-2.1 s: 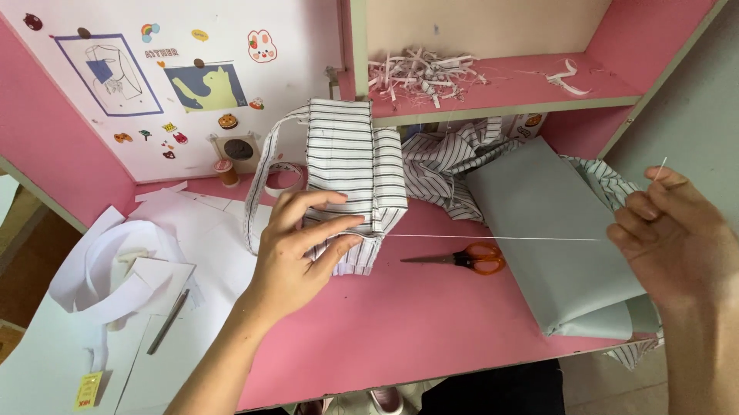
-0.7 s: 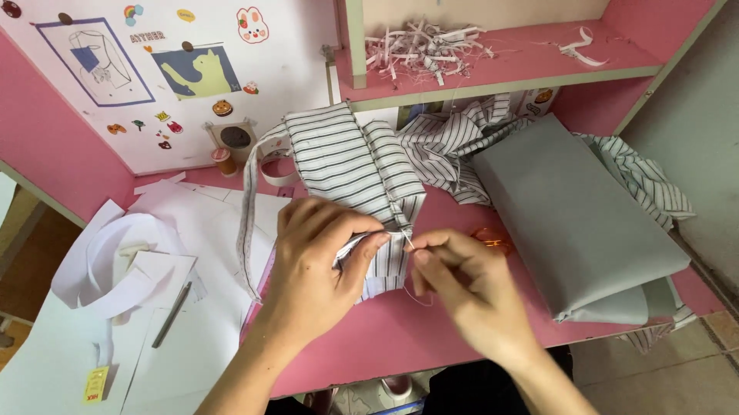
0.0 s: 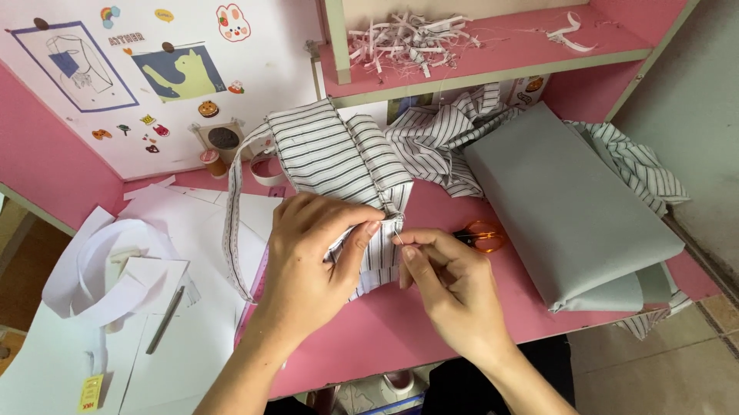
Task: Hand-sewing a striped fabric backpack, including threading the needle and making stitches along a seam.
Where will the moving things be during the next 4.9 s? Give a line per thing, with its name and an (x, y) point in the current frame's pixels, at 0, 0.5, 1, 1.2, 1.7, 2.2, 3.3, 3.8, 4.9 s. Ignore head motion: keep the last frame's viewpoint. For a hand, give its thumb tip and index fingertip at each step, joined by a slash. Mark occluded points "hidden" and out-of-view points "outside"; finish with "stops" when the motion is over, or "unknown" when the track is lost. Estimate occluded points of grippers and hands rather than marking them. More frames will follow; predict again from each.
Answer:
striped fabric backpack: (338, 179) (339, 177) (373, 191) (408, 214) (415, 226) (408, 231) (423, 219) (386, 169) (460, 215)
sewing needle with white thread: (395, 233) (399, 232) (443, 279) (453, 304) hidden hidden (454, 295) (442, 250) (486, 299)
left hand: (367, 221)/(381, 216) (384, 226)/(386, 221) (438, 272)/(439, 271) (445, 300)/(451, 307) (433, 306)/(438, 315) (428, 306)/(439, 312) (458, 293)/(470, 297) (431, 245)/(438, 248) (493, 298)/(510, 306)
right hand: (408, 250)/(394, 244) (413, 247)/(397, 244) (447, 287)/(438, 285) (459, 313)/(453, 314) (447, 318)/(445, 314) (442, 315)/(441, 315) (449, 302)/(446, 296) (452, 262)/(442, 253) (486, 301)/(492, 300)

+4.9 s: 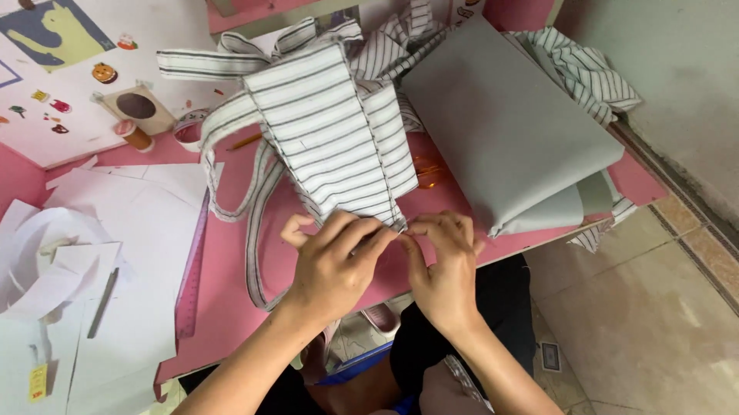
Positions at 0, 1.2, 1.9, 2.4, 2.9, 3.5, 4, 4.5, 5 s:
striped fabric backpack: (331, 141) (356, 167) (360, 172) (353, 170) (362, 176) (343, 165) (277, 119) (232, 95) (242, 102)
sewing needle with white thread: (402, 233) (406, 249) (405, 248) (401, 249) (397, 252) hidden hidden (327, 193) (393, 138)
left hand: (382, 228)/(398, 234) (381, 244)/(395, 252) (376, 246)/(394, 249) (372, 246)/(389, 248) (373, 249)/(385, 254) (365, 252)/(372, 263) (320, 230)/(338, 232) (274, 186)/(297, 210) (283, 192)/(298, 220)
right hand: (402, 236)/(408, 233) (408, 250)/(410, 252) (407, 251)/(407, 255) (403, 251)/(403, 251) (397, 259)/(399, 252) (394, 252)/(392, 244) (363, 220)/(357, 217) (339, 187)/(330, 188) (406, 121)/(398, 128)

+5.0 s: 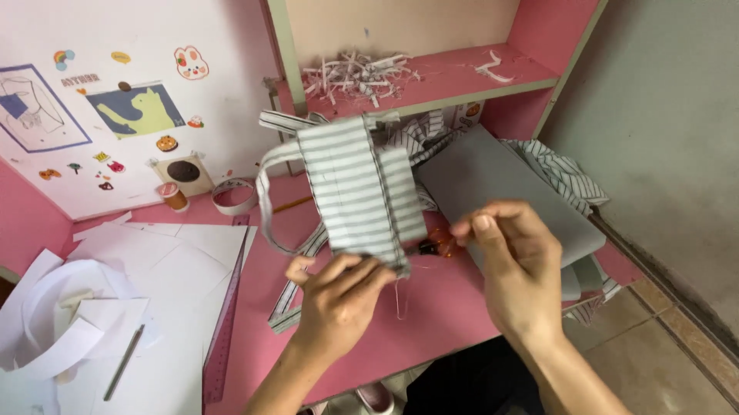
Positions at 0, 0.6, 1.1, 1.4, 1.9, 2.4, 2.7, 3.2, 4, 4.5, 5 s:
striped fabric backpack: (354, 194) (343, 178) (342, 177) (350, 181) (363, 181) (346, 178) (347, 178) (352, 180) (356, 186) (365, 186) (354, 187)
sewing needle with white thread: (470, 227) (413, 251) (407, 331) (426, 369) (365, 406) (389, 383) (388, 391) (438, 270) (415, 254) (426, 254) (415, 266)
left hand: (380, 262)/(388, 285) (375, 239)/(383, 255) (376, 236)/(380, 243) (387, 234)/(392, 255) (388, 241)/(404, 263) (383, 235)/(392, 246) (381, 230)/(392, 248) (392, 240)/(397, 256) (401, 252)/(414, 261) (406, 255)/(416, 265) (403, 258)/(410, 268)
right hand: (481, 217)/(473, 221) (431, 274)/(420, 255) (419, 330)/(406, 323) (437, 368)/(424, 371) (394, 402)/(373, 408) (394, 387)/(393, 394) (393, 400)/(397, 403) (439, 275)/(438, 274) (431, 250)/(421, 252) (441, 262)/(428, 249) (432, 281)/(430, 262)

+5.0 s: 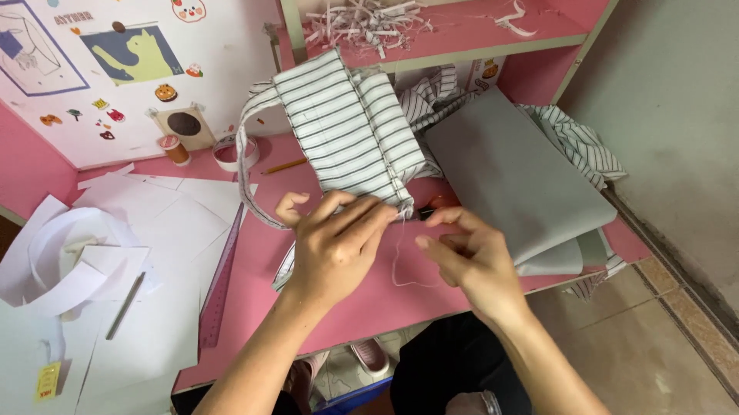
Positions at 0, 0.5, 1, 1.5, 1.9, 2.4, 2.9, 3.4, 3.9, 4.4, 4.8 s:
striped fabric backpack: (343, 133) (345, 139) (349, 134) (375, 135) (392, 153) (377, 153) (384, 154) (395, 161) (386, 151) (369, 144) (358, 139)
sewing needle with white thread: (404, 221) (409, 241) (414, 243) (415, 241) (416, 238) (418, 236) (422, 231) (420, 247) (425, 239) (436, 271) (483, 240)
left hand: (393, 213)/(399, 223) (388, 205)/(394, 223) (385, 208)/(388, 205) (405, 212)/(405, 209) (416, 231)/(418, 242) (410, 232)/(408, 238) (398, 235)/(398, 233) (416, 235)/(421, 235) (409, 227)/(410, 232) (395, 217)/(401, 217) (384, 214)/(389, 214)
right hand: (426, 242)/(426, 224) (408, 252)/(419, 289) (423, 257)/(422, 286) (496, 238)/(505, 231) (446, 254)/(448, 251) (422, 238)/(422, 236) (431, 228)/(430, 223) (426, 262)/(419, 255) (432, 252)/(420, 245) (442, 277)/(428, 269) (490, 251)/(483, 245)

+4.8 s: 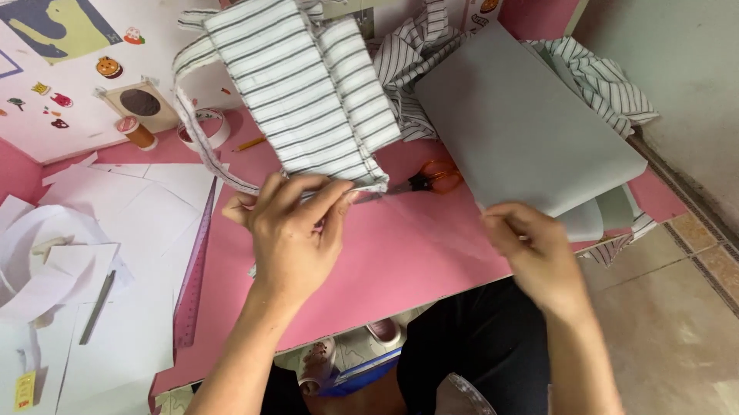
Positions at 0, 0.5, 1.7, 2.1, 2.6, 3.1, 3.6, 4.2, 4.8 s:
striped fabric backpack: (300, 95) (298, 103) (331, 110) (331, 109) (329, 107) (343, 112) (374, 148) (296, 79) (316, 104)
sewing needle with white thread: (480, 211) (699, 182) (394, 212) (391, 208) (389, 205) (399, 211) (410, 246) (370, 180) (397, 204)
left hand: (346, 190)/(352, 190) (341, 193)/(347, 197) (378, 197)/(373, 199) (378, 195)/(373, 198) (371, 194)/(372, 196) (379, 204)/(385, 206) (411, 244)/(406, 242) (347, 183)/(354, 179) (388, 207)/(385, 205)
right hand: (488, 223)/(480, 217) (685, 184)/(695, 212) (401, 230)/(386, 228) (400, 221)/(383, 216) (400, 219)/(382, 212) (403, 225)/(389, 221) (418, 250)/(414, 249) (383, 193)/(367, 189) (406, 209)/(391, 207)

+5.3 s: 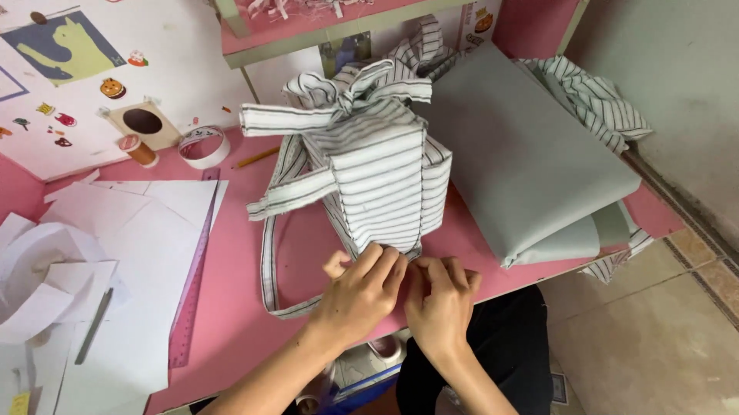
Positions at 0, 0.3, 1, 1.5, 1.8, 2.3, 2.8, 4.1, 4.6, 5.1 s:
striped fabric backpack: (379, 173) (382, 179) (382, 183) (379, 181) (377, 187) (382, 175) (385, 184) (232, 151) (234, 152) (240, 153)
sewing needle with white thread: hidden hidden hidden hidden hidden hidden hidden (391, 229) (339, 216) (330, 273)
left hand: (381, 262)/(397, 267) (386, 265)/(396, 268) (381, 266)/(393, 265) (383, 261)/(395, 263) (379, 260)/(394, 264) (377, 260)/(389, 266) (363, 265)/(378, 270) (316, 225)/(318, 224) stops
right hand: (422, 273)/(415, 267) (420, 271)/(414, 268) (418, 269)/(413, 265) (418, 270)/(411, 264) (416, 269)/(407, 262) (409, 261)/(410, 254) (403, 267)/(395, 260) (399, 223)/(398, 228) (348, 211)/(338, 221) (335, 275)/(327, 279)

